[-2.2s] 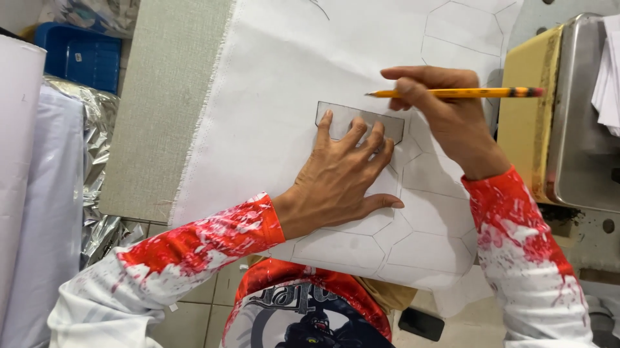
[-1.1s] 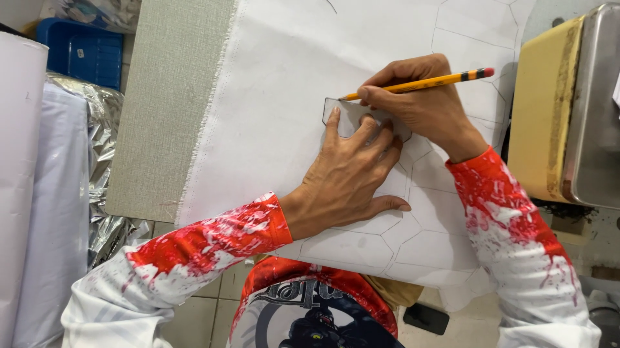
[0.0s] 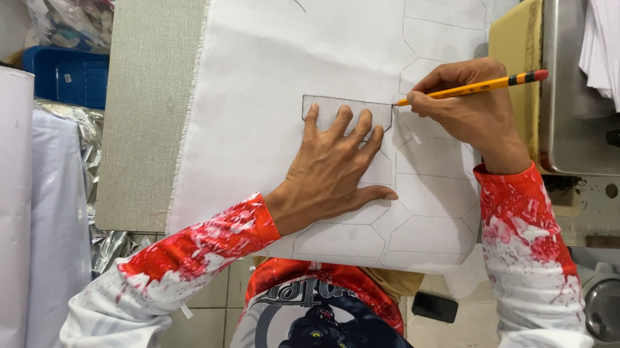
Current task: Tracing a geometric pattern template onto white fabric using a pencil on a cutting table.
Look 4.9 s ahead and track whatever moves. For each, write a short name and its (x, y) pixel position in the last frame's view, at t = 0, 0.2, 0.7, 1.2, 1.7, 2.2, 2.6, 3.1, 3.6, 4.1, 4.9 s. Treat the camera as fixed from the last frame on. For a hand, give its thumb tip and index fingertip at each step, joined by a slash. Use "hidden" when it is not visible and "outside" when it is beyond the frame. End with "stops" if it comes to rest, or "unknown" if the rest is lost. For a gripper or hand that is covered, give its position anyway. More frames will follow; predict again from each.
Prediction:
yellow pencil with red eraser: (471, 89) (474, 90) (406, 115) (377, 141) (359, 145) (280, 93) (304, 88) (305, 80) (301, 78) (297, 75) (294, 76)
grey black-edged pattern template: (347, 122) (347, 121) (348, 122) (343, 123) (337, 125) (341, 122) (342, 116) (337, 111) stops
left hand: (398, 198)/(377, 128) (397, 198)/(377, 128) (401, 195)/(375, 127) (315, 122)/(352, 82) (321, 106)/(345, 106) (308, 65)/(299, 58) (310, 114)/(296, 66) (307, 115)/(294, 59) (305, 114)/(292, 61) (307, 109)/(292, 58) (308, 104)/(293, 59)
right hand: (411, 94)/(408, 97) (410, 90)/(409, 92) (371, 96)/(366, 90) (353, 122)/(350, 119) (350, 129)/(334, 117) (348, 128)/(329, 123) (356, 127)/(329, 123) (358, 122)/(325, 117) stops

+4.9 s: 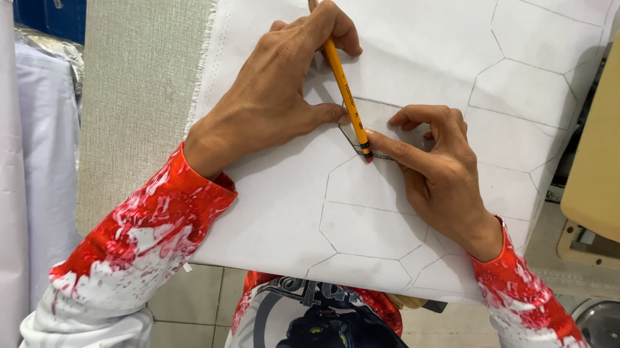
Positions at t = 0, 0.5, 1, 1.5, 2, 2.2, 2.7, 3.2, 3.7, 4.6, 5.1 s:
yellow pencil with red eraser: (340, 78) (341, 80) (347, 90) (260, 39) (279, 101) (273, 102) (291, 90) (299, 95) stops
left hand: (351, 116)/(344, 58) (348, 115)/(342, 60) (365, 70)/(339, 47) (357, 53)/(340, 65) (343, 96)/(342, 101) (342, 90)/(347, 87) (347, 105)/(351, 54) (351, 107)/(354, 58) (354, 106)/(353, 58) stops

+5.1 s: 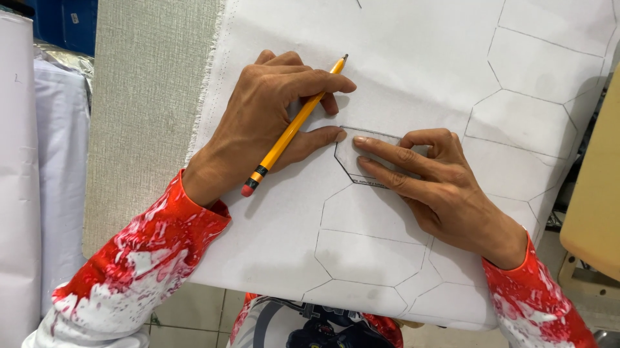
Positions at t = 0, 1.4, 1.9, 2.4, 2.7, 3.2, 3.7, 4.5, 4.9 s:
right hand: (398, 169)/(360, 162) (416, 166)/(406, 153) (411, 176)/(402, 164) (412, 177)/(401, 164) (411, 179)/(400, 164) (409, 177)/(397, 167) (413, 172)/(397, 164) (406, 177)/(395, 162) (408, 176)/(396, 164)

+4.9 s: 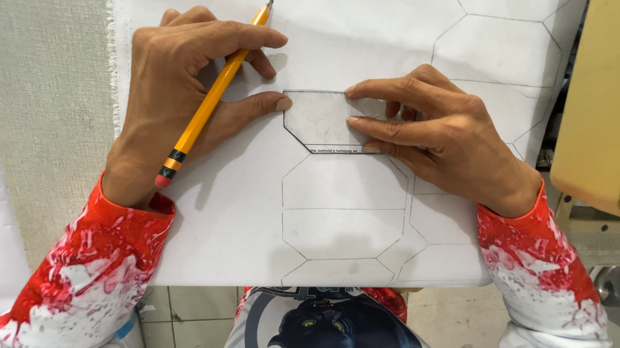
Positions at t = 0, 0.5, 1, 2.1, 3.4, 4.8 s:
yellow pencil with red eraser: (216, 94) (221, 93) (229, 91) (229, 95) (226, 98) (231, 98)
grey black-edged pattern template: (346, 122) (337, 122) stops
left hand: (297, 99)/(279, 46) (292, 98)/(274, 47) (295, 100)/(276, 45) (290, 96)/(276, 47) (291, 102)/(278, 45) (294, 124)/(281, 46)
right hand: (365, 136)/(347, 125) (384, 127)/(333, 140) (383, 132)/(314, 147) (385, 134)/(307, 149) (378, 127)/(306, 147) (378, 127)/(307, 148)

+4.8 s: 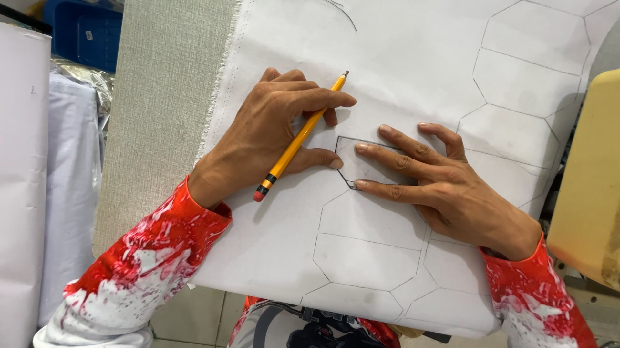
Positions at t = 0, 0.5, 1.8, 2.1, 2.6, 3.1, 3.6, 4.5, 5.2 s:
yellow pencil with red eraser: (302, 135) (266, 113) (302, 207) (301, 205) (300, 221) (303, 205) (298, 236) (312, 245) (246, 190)
grey black-edged pattern template: (383, 165) (381, 170) (386, 179) (386, 178) (384, 178) (386, 179) (384, 178) stops
left hand: (346, 164)/(351, 105) (332, 94)/(349, 73) (337, 176)/(336, 169) (336, 173)/(334, 168) (334, 188)/(334, 180) (337, 177)/(334, 171) (331, 202)/(330, 195) (340, 214)/(342, 220) (303, 163)/(303, 137)
right hand: (412, 177)/(354, 184) (417, 182)/(356, 188) (407, 189)/(356, 190) (407, 189)/(356, 190) (409, 187)/(356, 190) (405, 190)/(356, 188) (405, 189)/(356, 189) (403, 191)/(356, 190) (393, 189)/(362, 178)

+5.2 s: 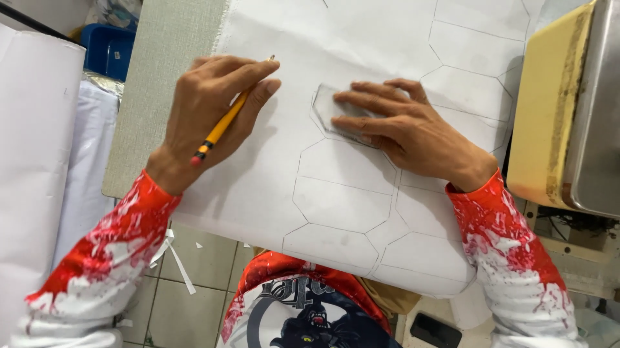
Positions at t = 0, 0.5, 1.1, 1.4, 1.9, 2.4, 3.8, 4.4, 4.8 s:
yellow pencil with red eraser: (232, 112) (230, 137) (299, 47) (303, 46) (297, 71) (296, 73) stops
grey black-edged pattern template: (355, 116) (410, 90) (368, 101) (359, 81) (352, 109) (354, 117) stops
left hand: (279, 89)/(280, 71) (267, 111)/(271, 97) (339, 76)/(336, 17) (338, 83)/(340, 20) (332, 108)/(334, 53) (329, 111)/(337, 55) (325, 107)/(337, 58) (325, 113)/(337, 62) (325, 113)/(337, 61)
right hand: (363, 133)/(334, 118) (395, 85)/(429, 81) (389, 100)/(398, 81) (392, 89)/(397, 71) (389, 131)/(382, 103) (393, 129)/(392, 103) (388, 138)/(388, 114) stops

